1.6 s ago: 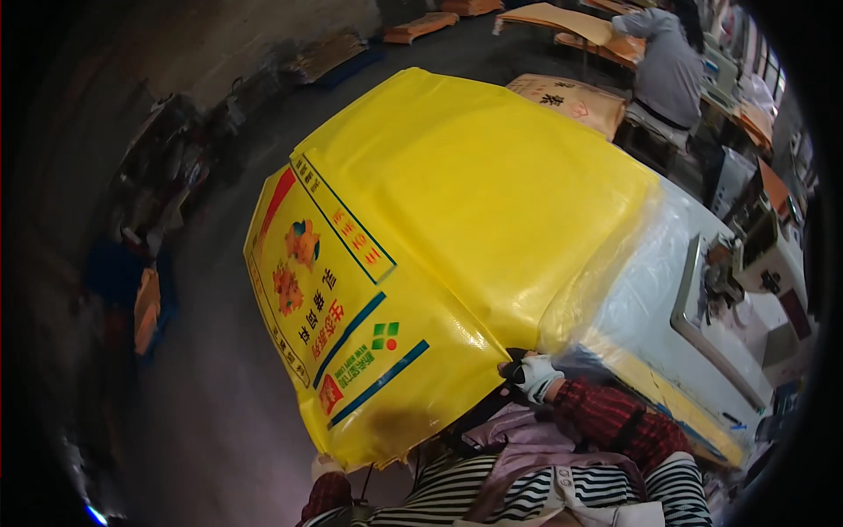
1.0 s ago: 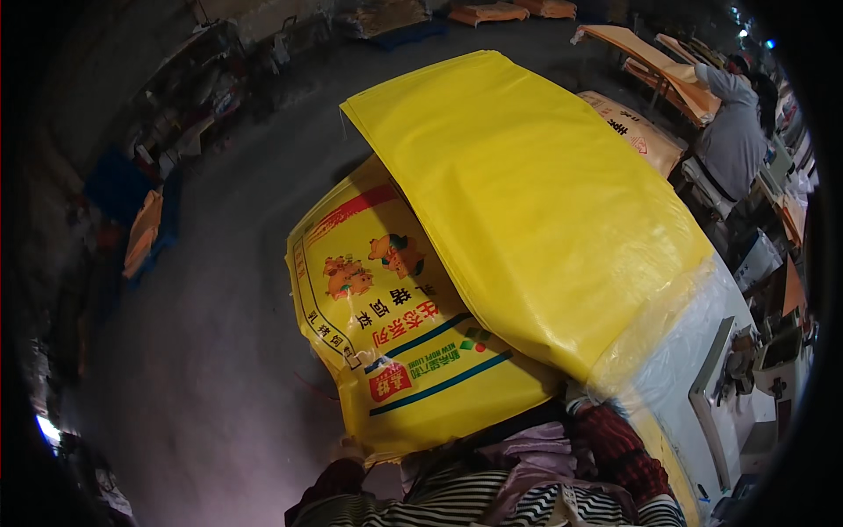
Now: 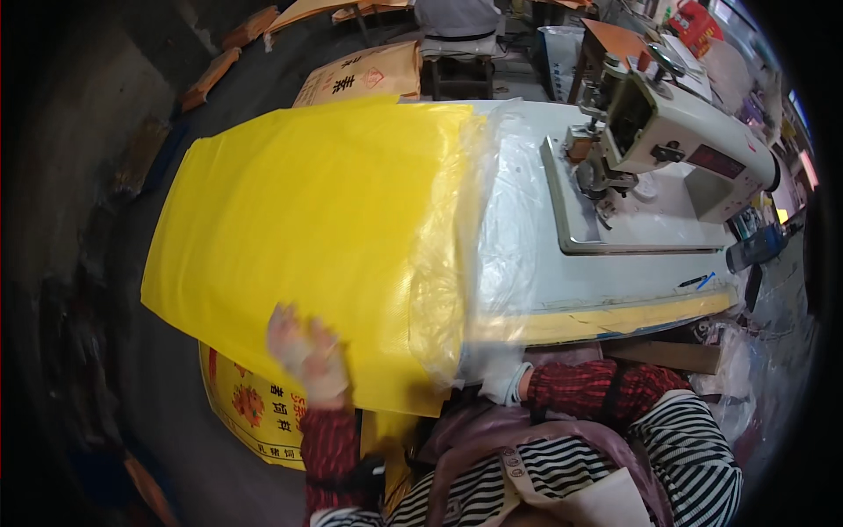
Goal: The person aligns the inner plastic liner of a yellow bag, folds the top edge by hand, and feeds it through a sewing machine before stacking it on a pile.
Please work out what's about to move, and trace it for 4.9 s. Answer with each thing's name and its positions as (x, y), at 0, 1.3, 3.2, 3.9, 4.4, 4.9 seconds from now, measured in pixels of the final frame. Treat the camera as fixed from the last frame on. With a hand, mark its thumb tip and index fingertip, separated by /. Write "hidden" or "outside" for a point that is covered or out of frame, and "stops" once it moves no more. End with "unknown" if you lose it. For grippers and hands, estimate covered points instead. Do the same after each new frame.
yellow woven bag with plastic liner: (323, 237) (294, 223) (313, 248) (311, 256) (331, 274) (308, 275)
left hand: (321, 329)/(299, 311) (429, 264)/(418, 261) (236, 383)/(232, 380) (253, 454)/(257, 450) (342, 346)/(329, 339) (248, 438)/(231, 425)
right hand: (471, 387)/(470, 381) (456, 264)/(457, 257) (523, 104)/(540, 89) (442, 128)/(441, 112) (544, 246)/(537, 214) (478, 313)/(470, 285)

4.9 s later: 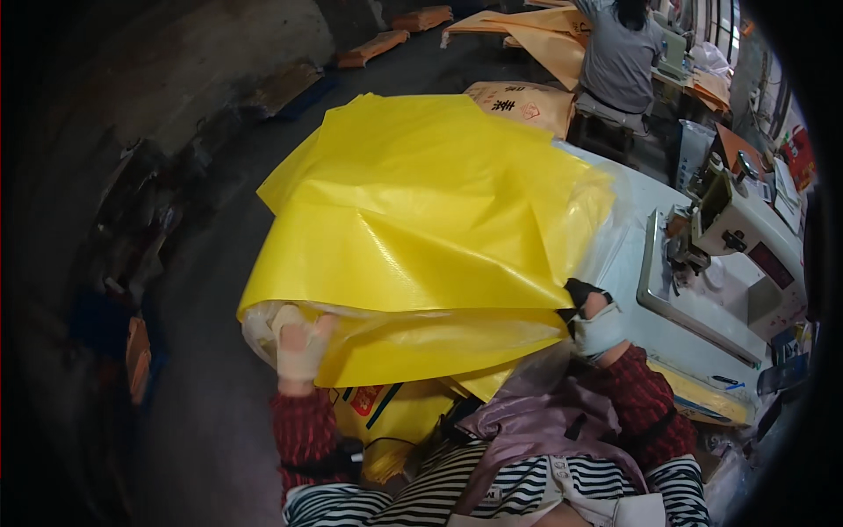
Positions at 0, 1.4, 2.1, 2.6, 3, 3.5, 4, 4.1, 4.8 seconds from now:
yellow woven bag with plastic liner: (415, 244) (497, 261) (558, 256) (566, 232) (579, 242) (585, 267) (597, 236) (603, 239) (619, 249)
left hand: (314, 329)/(305, 311) (335, 210)/(351, 203) (622, 177)/(617, 178) (637, 237)/(632, 234) (546, 368)/(542, 354) (585, 454)/(578, 447) (616, 393)/(626, 375) (592, 412)/(589, 390) (626, 237)/(619, 212)
right hand: (565, 308)/(568, 284) (602, 373)/(606, 359) (599, 404)/(598, 389) (619, 430)/(635, 390) (633, 337)/(641, 298) (616, 357)/(628, 334) (627, 323)/(640, 299) (632, 330)/(649, 304) (619, 330)/(627, 317)

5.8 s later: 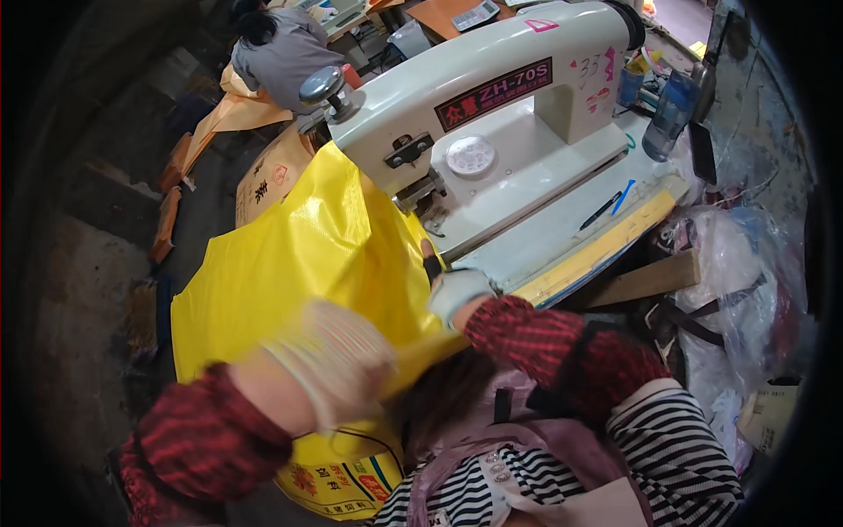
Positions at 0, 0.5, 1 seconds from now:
left hand: (372, 394)/(364, 386) (477, 398)/(480, 385) (459, 412)/(452, 399)
right hand: (439, 297)/(435, 247) (441, 328)/(447, 323) (436, 285)/(428, 254)

